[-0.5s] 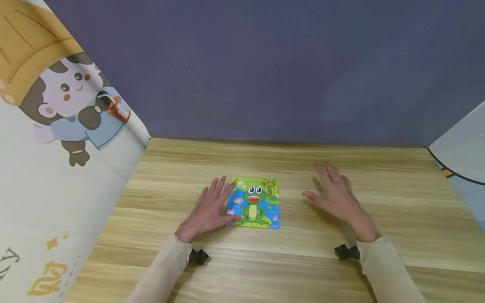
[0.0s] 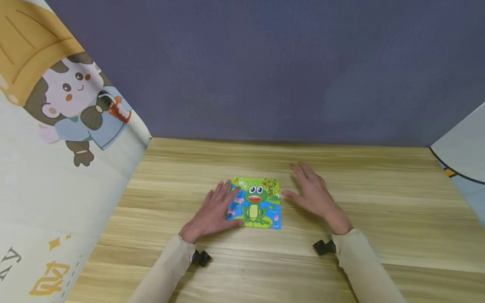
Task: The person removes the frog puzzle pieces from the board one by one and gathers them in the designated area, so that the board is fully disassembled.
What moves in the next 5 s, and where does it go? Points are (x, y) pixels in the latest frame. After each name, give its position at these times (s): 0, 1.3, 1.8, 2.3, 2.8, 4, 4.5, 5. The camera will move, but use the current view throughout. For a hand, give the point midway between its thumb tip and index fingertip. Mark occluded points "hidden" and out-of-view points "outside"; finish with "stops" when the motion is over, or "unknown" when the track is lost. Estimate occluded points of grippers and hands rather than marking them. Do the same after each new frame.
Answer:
green and blue corner puzzle piece with white flower: (242, 186) (242, 186) (242, 186) (242, 180) (241, 182) (244, 181) (249, 174) (258, 168)
right hand: (290, 179) (251, 175) (244, 180) (240, 182) (239, 183) (244, 178) (249, 172) (259, 165)

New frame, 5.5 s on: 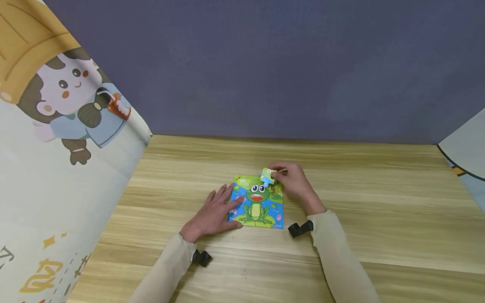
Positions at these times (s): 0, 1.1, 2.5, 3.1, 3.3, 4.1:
green and blue corner puzzle piece with white flower: (268, 177) (297, 168) (299, 165) hidden hidden (298, 165)
right hand: (272, 171) (302, 162) (304, 157) (290, 159) (278, 163) (252, 183)

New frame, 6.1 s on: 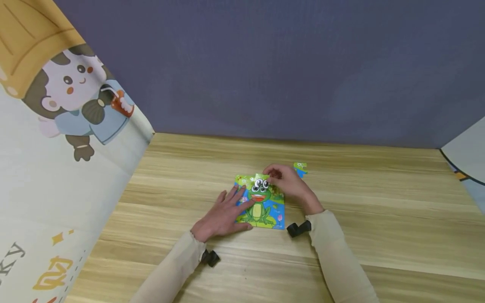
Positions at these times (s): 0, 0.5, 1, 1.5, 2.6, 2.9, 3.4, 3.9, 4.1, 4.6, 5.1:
puzzle piece with frog eyes: (261, 181) (280, 175) (297, 170) (314, 162) (323, 168) (320, 169) (320, 174) stops
right hand: (267, 177) (287, 169) (304, 164) (320, 158) (330, 162) (329, 163) (324, 165) (277, 174) (268, 182) (268, 189) (267, 192)

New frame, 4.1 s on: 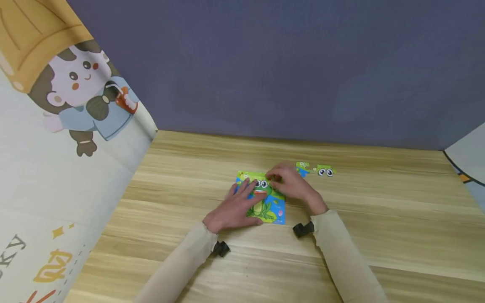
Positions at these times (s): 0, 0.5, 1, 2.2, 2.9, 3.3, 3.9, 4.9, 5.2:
green corner puzzle piece with fruit tree: (274, 184) (275, 184) (274, 186) (269, 193) (282, 189) (314, 173) (342, 169) (348, 162) (347, 170)
right hand: (270, 182) (270, 189) (269, 191) (275, 186) (294, 180) (325, 165) (354, 163) (357, 158) (357, 157)

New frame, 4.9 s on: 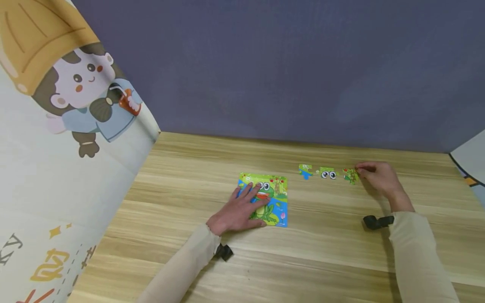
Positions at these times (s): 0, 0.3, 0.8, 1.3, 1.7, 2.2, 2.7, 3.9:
green corner puzzle piece with fruit tree: (350, 176) (347, 188) stops
right hand: (361, 168) (360, 167) (313, 168) (265, 188) (250, 196) (248, 201) (248, 200) (253, 196)

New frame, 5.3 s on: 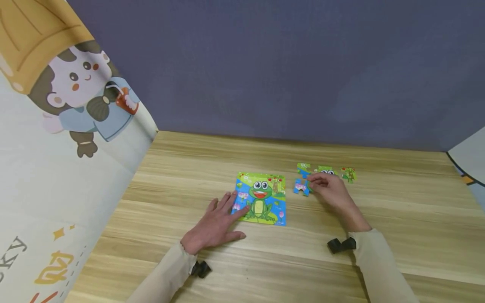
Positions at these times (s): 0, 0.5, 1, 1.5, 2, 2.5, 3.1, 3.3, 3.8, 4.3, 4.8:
blue puzzle piece with pink lotus: (302, 187) (302, 197) (303, 196) (301, 197) (302, 197) (302, 201) stops
puzzle piece with red frog mouth: (260, 197) (260, 197) (260, 197) (260, 197) (260, 197) (260, 197) (260, 197) (260, 197) (255, 204) stops
right hand: (312, 183) (312, 191) (313, 191) (312, 194) (309, 199) (309, 192) (267, 196) (258, 199) (254, 204) (255, 203) (258, 199)

